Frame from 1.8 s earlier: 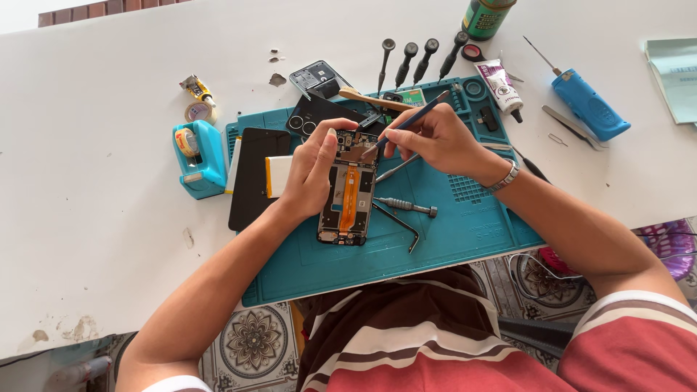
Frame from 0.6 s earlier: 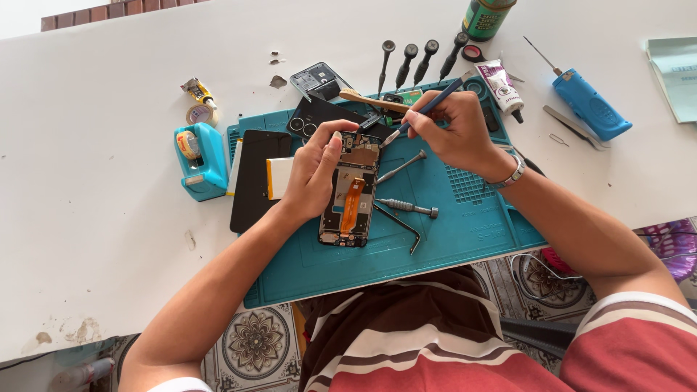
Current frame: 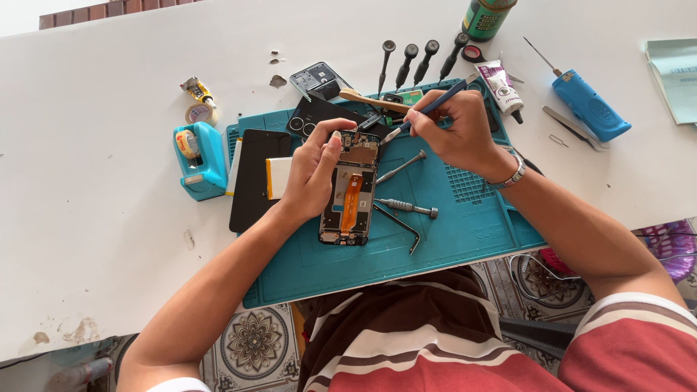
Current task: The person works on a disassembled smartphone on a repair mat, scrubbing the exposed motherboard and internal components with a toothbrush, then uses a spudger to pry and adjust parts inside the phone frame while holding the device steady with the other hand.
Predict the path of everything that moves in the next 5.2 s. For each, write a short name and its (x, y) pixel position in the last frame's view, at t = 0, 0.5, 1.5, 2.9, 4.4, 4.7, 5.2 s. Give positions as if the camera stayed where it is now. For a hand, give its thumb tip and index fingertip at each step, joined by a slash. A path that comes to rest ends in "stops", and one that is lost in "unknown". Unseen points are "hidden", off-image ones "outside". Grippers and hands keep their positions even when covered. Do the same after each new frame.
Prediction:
open smartphone frame with orange flex cable: (348, 188) (320, 168) (367, 148) (379, 135) (418, 120) (428, 117) (422, 132)
phone motherboard with copper shield: (358, 149) (325, 128) (369, 115) (381, 104) (420, 92) (431, 90) (424, 102)
blue-handled metal spudger: (427, 109) (398, 101) (434, 108) (438, 89) (471, 89) (477, 98) (478, 76)
left hand: (337, 136)/(353, 125) (310, 120)/(319, 107) (372, 115)/(366, 100) (382, 104)/(378, 89) (422, 92)/(416, 76) (432, 91)/(428, 74) (426, 105)/(422, 87)
right hand: (414, 113)/(410, 118) (379, 106)/(380, 108) (414, 107)/(417, 112) (430, 91)/(418, 100) (462, 93)/(450, 87) (466, 96)/(459, 86) (469, 77)/(462, 79)

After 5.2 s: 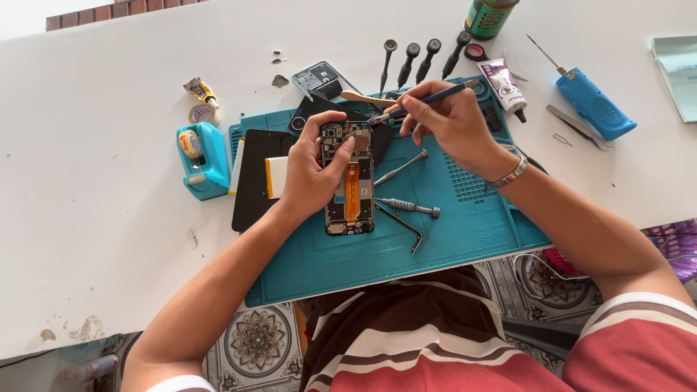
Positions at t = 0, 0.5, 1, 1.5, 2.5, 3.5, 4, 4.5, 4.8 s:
open smartphone frame with orange flex cable: (348, 179) (356, 184) (328, 196) (332, 200) (301, 222) (312, 226) (319, 224) (369, 242) (400, 245)
phone motherboard with copper shield: (350, 138) (356, 149) (328, 152) (333, 155) (301, 157) (319, 166) (328, 170) (376, 183) (408, 181)
blue-handled metal spudger: (423, 101) (421, 109) (407, 106) (450, 91) (326, 184) (341, 212) (483, 156) (468, 216) (512, 211)
left hand: (351, 142)/(346, 118) (377, 174)/(355, 130) (354, 179)/(333, 131) (352, 185)/(329, 126) (316, 211)/(298, 109) (312, 214)/(318, 118) (321, 170)/(317, 143) (381, 190)/(376, 152) (417, 190)/(413, 151)
right hand: (409, 103)/(402, 104) (420, 106)/(411, 115) (404, 104)/(392, 112) (438, 81)/(418, 99) (327, 195)/(321, 125) (327, 201)/(337, 152) (470, 139)/(420, 134) (431, 221)/(421, 194) (470, 215)/(463, 189)

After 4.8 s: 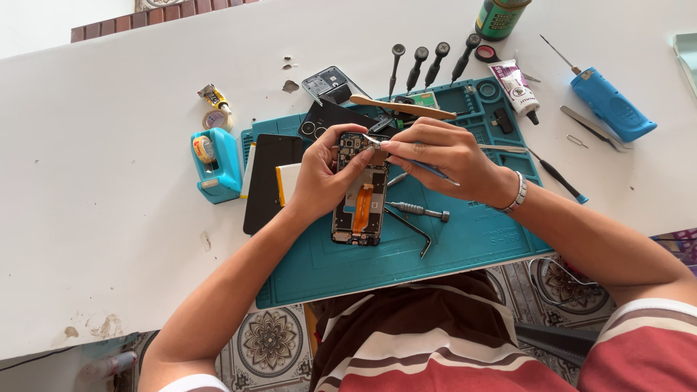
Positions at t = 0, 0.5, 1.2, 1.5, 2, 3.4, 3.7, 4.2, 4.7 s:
open smartphone frame with orange flex cable: (360, 189) (380, 189) (490, 225) (499, 211) (547, 221) outside outside outside outside
phone motherboard with copper shield: (364, 150) (377, 150) (457, 177) (464, 164) (496, 171) (660, 227) outside outside (660, 216)
blue-handled metal spudger: (414, 161) (426, 165) (514, 130) (548, 133) (528, 148) (692, 261) outside outside outside
left hand: (368, 155)/(367, 132) (387, 157)/(384, 132) (464, 197)/(460, 157) (471, 191)/(461, 139) (501, 194)/(489, 143) (664, 253)/(663, 196) outside outside (654, 214)/(654, 221)
right hand: (395, 166)/(384, 148) (408, 167)/(398, 150) (492, 145)/(481, 143) (530, 140)/(518, 143) (521, 173)/(520, 147) (664, 244)/(674, 219) outside outside (685, 251)/(691, 230)

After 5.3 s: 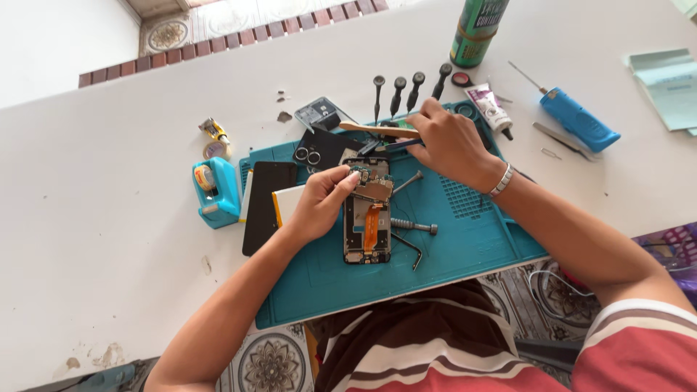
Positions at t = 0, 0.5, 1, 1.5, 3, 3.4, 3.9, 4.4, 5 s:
phone motherboard with copper shield: (371, 184) (379, 171) (375, 175) (369, 183) (359, 173) stops
blue-handled metal spudger: (405, 143) (427, 122) (441, 126) (408, 133) (437, 125) (443, 115) (439, 116) (434, 121) (435, 111)
bamboo toothbrush: (390, 131) (398, 134) (409, 150) (401, 170) (411, 150) (413, 143) (411, 145) (409, 149) (406, 142)
left hand: (355, 176)/(349, 196) (363, 173)/(367, 186) (362, 172)/(370, 184) (358, 170)/(358, 191) (364, 177)/(357, 180) stops
right hand: (408, 146)/(412, 126) (410, 123)/(427, 131) (412, 125)/(446, 125) (402, 146)/(432, 142) (408, 128)/(441, 123) (411, 119)/(443, 113) (409, 123)/(440, 116) (405, 129)/(434, 122) (406, 116)/(433, 114)

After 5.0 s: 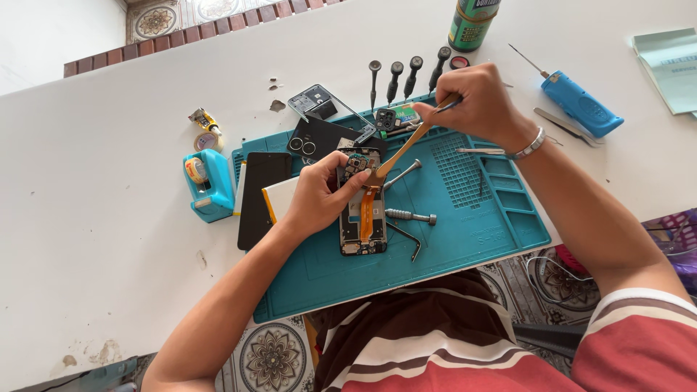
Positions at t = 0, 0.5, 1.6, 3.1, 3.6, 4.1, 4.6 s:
blue-handled metal spudger: (446, 107) (441, 107) (449, 100) (429, 126) (438, 120) (436, 119) (435, 114)
bamboo toothbrush: (414, 138) (413, 137) (414, 129) (398, 146) (408, 142) (405, 141) (400, 132)
left hand: (367, 177)/(357, 180) (374, 189)/(363, 169) (371, 194)/(361, 169) (367, 188)/(358, 170) (367, 188)/(359, 167) (367, 187)/(359, 166) (366, 180)/(357, 167)
right hand: (415, 111)/(444, 109) (412, 113)/(442, 110) (417, 102)/(446, 103) (401, 120)/(430, 124) (410, 115)/(443, 116) (408, 112)/(441, 113) (405, 108)/(439, 113)

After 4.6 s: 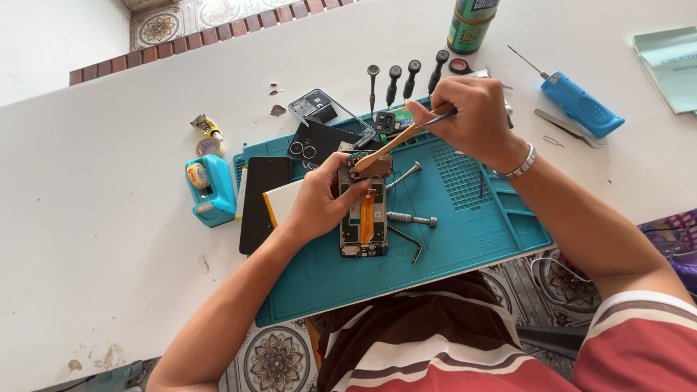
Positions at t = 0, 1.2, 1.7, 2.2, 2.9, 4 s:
blue-handled metal spudger: (437, 119) (421, 132) (430, 121) (428, 121) (437, 109) (441, 99)
bamboo toothbrush: (402, 137) (387, 148) (396, 143) (401, 143) (408, 135) (413, 125)
right hand: (407, 113)/(441, 117) (396, 122)/(425, 132) (403, 112)/(433, 123) (406, 115)/(434, 121) (412, 103)/(441, 109) (418, 93)/(440, 100)

